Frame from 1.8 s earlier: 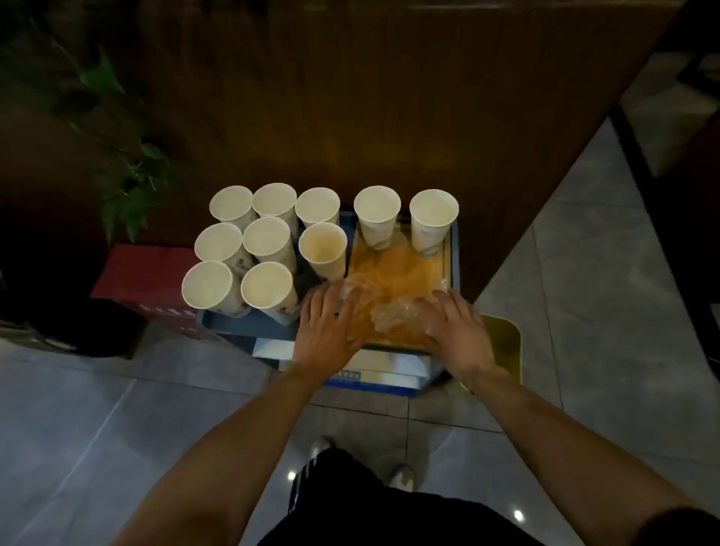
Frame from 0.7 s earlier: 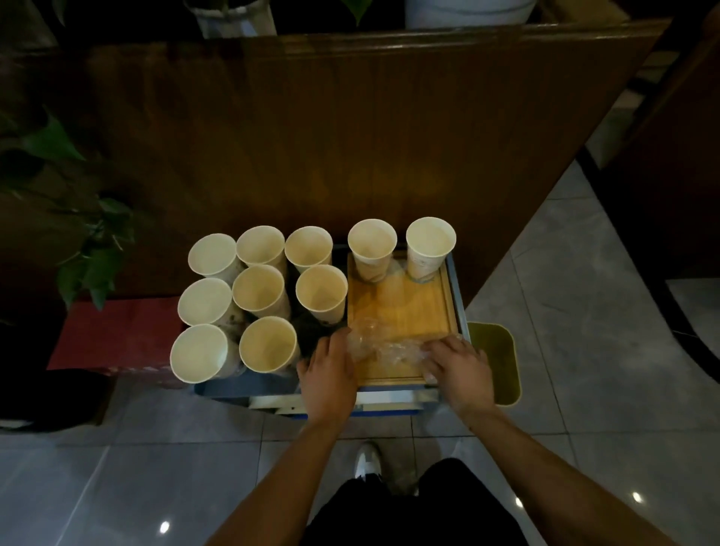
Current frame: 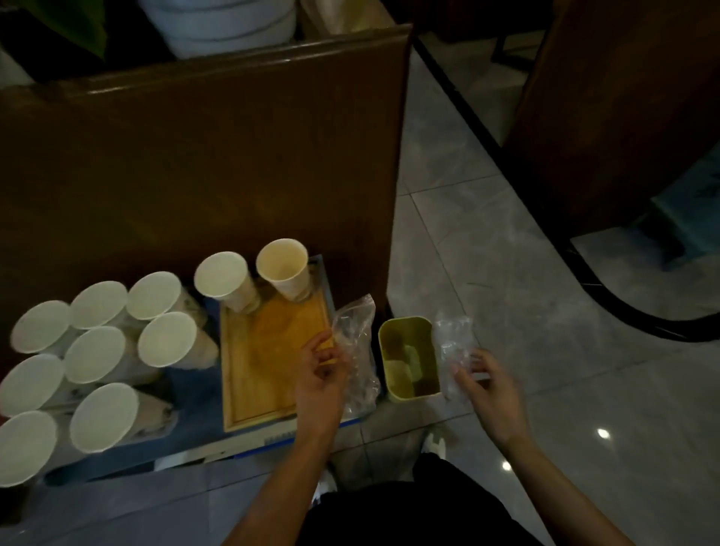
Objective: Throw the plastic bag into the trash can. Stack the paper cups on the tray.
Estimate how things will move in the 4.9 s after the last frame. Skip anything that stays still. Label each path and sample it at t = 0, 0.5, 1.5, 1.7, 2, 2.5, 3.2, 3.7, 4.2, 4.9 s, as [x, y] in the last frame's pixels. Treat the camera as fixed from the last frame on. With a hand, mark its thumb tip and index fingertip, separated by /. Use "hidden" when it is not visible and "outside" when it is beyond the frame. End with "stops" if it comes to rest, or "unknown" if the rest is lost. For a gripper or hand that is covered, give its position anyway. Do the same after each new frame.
larger clear plastic bag: [357, 353] [438, 350] [409, 369] [409, 366] [407, 363] [413, 347] hidden hidden hidden hidden
smaller clear plastic bag: [453, 351] [508, 346] [429, 361] [425, 360] [425, 355] [428, 341] hidden hidden hidden hidden
left hand: [348, 355]/[333, 333] [424, 351]/[410, 329] [403, 372]/[398, 364] [403, 365]/[396, 358] [404, 363]/[393, 355] [412, 357]/[406, 357] [444, 333]/[440, 317] [403, 433]/[399, 412] [281, 522]/[277, 500] [95, 537]/[94, 507]
right hand: [454, 365]/[459, 352] [505, 356]/[506, 348] [429, 361]/[434, 366] [424, 360]/[429, 367] [425, 358]/[430, 369] [444, 351]/[444, 359] [509, 324]/[496, 312] [467, 387]/[449, 373] [341, 427]/[326, 422] [165, 471]/[166, 441]

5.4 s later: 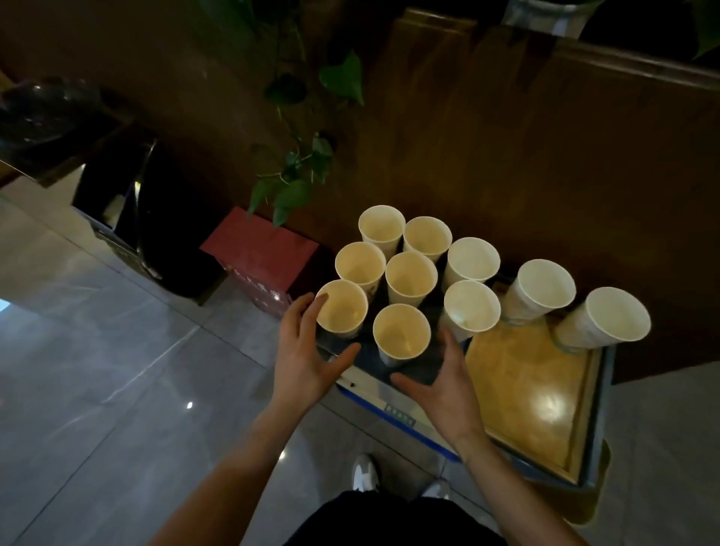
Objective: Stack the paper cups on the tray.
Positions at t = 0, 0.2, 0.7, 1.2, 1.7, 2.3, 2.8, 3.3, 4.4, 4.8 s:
white paper cup: [342, 308] [342, 308] [344, 308] [344, 313] [413, 346] [567, 340] [596, 266] [560, 256] [546, 290] [548, 287]
white paper cup: [402, 334] [402, 334] [401, 333] [410, 339] [512, 378] outside outside [672, 296] [619, 312] [624, 312]
left hand: [357, 348]/[323, 297] [362, 339]/[318, 277] [361, 332]/[322, 275] [363, 336]/[324, 281] [423, 375]/[396, 309] [606, 382]/[551, 290] [635, 305]/[578, 216] [575, 279]/[558, 208] [564, 312]/[551, 253] [569, 313]/[556, 248]
right hand: [389, 376]/[436, 321] [382, 368]/[438, 312] [373, 354]/[421, 307] [384, 356]/[426, 308] [486, 401]/[540, 352] outside outside [646, 307]/outside [593, 323]/[649, 295] [592, 331]/[660, 297]

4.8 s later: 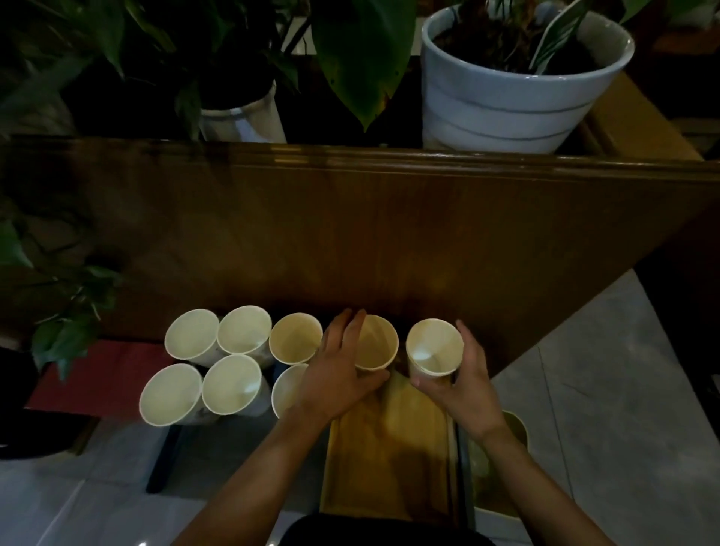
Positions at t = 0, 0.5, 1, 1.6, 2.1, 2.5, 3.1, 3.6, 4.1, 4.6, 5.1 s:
white paper cup: [236, 385] [236, 385] [236, 385] [236, 385] [237, 389] [246, 412] [321, 374] [350, 321] [358, 323] [369, 332] [372, 341]
white paper cup: [289, 391] [289, 391] [289, 391] [289, 391] [294, 404] [321, 419] [460, 378] [487, 333] [447, 330] [435, 340] [433, 346]
left hand: [389, 368]/[359, 307] [326, 421]/[310, 373] [244, 435]/[225, 387] [250, 410]/[235, 361] [253, 414]/[235, 363] [252, 433]/[237, 366] [322, 396]/[308, 320] [360, 334]/[334, 270] [378, 340]/[360, 284] [393, 353]/[376, 298] [396, 362]/[379, 308]
right hand: [411, 380]/[459, 321] [399, 434]/[415, 391] [292, 446]/[322, 371] [273, 424]/[309, 360] [273, 435]/[308, 365] [301, 455]/[335, 377] [446, 412]/[501, 338] [470, 359]/[515, 296] [429, 349]/[465, 295] [417, 357]/[452, 306] [415, 363]/[450, 313]

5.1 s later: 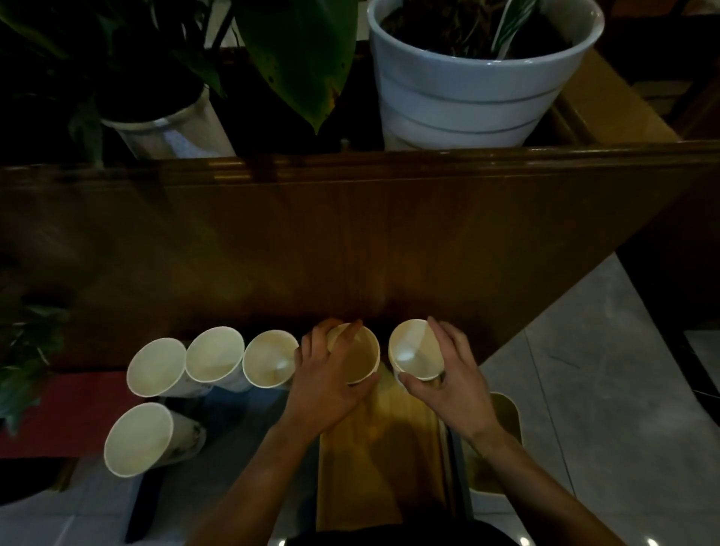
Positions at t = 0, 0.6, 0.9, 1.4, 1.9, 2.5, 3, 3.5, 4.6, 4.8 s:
white paper cup: [150, 439] [150, 439] [150, 439] [150, 439] [150, 439] [157, 430] [161, 429] [158, 444] [310, 346] [326, 339]
white paper cup: [271, 359] [271, 359] [271, 359] [271, 359] [271, 359] [265, 364] [266, 361] [255, 396] [472, 342] [462, 334]
left hand: [380, 374]/[357, 319] [385, 380]/[355, 321] [352, 413]/[329, 371] [252, 501]/[252, 470] [151, 493]/[129, 453] [180, 449]/[134, 400] [187, 455]/[149, 406] [180, 467]/[144, 412] [325, 366]/[296, 291] [344, 358]/[316, 287]
right hand: [400, 374]/[432, 316] [404, 382]/[442, 322] [439, 419]/[456, 377] [353, 483]/[345, 458] [244, 429]/[249, 389] [251, 395]/[264, 337] [253, 384]/[263, 330] [236, 421]/[260, 348] [447, 364]/[508, 290] [440, 356]/[492, 285]

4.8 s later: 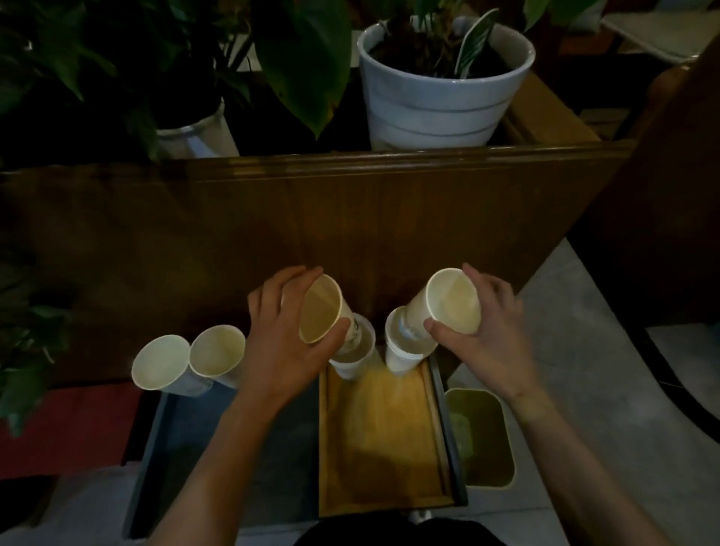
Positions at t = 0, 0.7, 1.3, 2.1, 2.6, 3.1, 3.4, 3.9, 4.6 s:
white paper cup: [327, 314] [346, 328] [352, 334] [348, 341] stops
white paper cup: [444, 305] [410, 328] [407, 331] [404, 336] stops
white paper cup: [167, 365] [167, 365] [167, 365] [167, 365] [167, 365] [167, 365] [167, 365] [175, 363] [181, 410]
white paper cup: [219, 353] [219, 353] [219, 353] [219, 353] [219, 353] [219, 353] [219, 353] [217, 356] [251, 385]
left hand: [346, 324]/[319, 267] [371, 347]/[352, 298] [376, 357]/[358, 307] [340, 378]/[319, 336] [241, 450]/[242, 423] [154, 423]/[149, 395] [170, 388]/[150, 337] [190, 385]/[174, 332] [190, 407]/[176, 363]
right hand: [427, 322]/[466, 262] [392, 347]/[416, 292] [389, 354]/[413, 298] [406, 374]/[421, 335] [342, 420]/[340, 398] [231, 390]/[235, 353] [207, 386]/[211, 320] [207, 382]/[202, 330] [241, 406]/[243, 346]

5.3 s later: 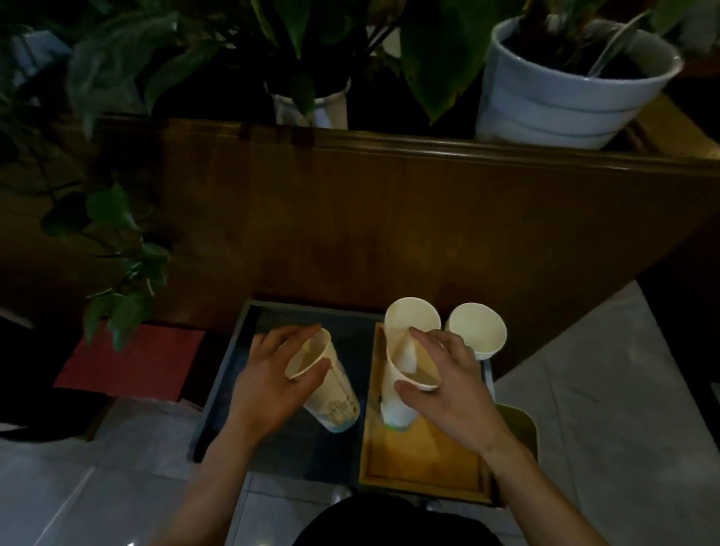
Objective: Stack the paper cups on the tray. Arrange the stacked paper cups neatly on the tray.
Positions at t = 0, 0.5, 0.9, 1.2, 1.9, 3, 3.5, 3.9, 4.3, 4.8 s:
white paper cup: [322, 377] [397, 345] [413, 282] [411, 273] [413, 293] [420, 316] [423, 317] [417, 319] stops
white paper cup: [407, 375] [504, 362] [549, 298] [532, 290] [488, 310] [478, 325] stops
left hand: [321, 362]/[318, 323] [399, 330]/[393, 287] [416, 272]/[396, 229] [420, 268]/[398, 226] [434, 306]/[415, 263] [445, 336]/[426, 289] [450, 337]/[431, 291] [440, 349]/[418, 288] [417, 373]/[385, 309] [420, 381]/[382, 341]
right hand: [397, 382]/[410, 324] [503, 369]/[519, 312] [550, 304]/[583, 252] [523, 293]/[563, 247] [465, 319]/[498, 275] [457, 340]/[483, 294] [454, 343]/[482, 295] [455, 352]/[501, 299] [467, 369]/[527, 331] [458, 383]/[498, 347]

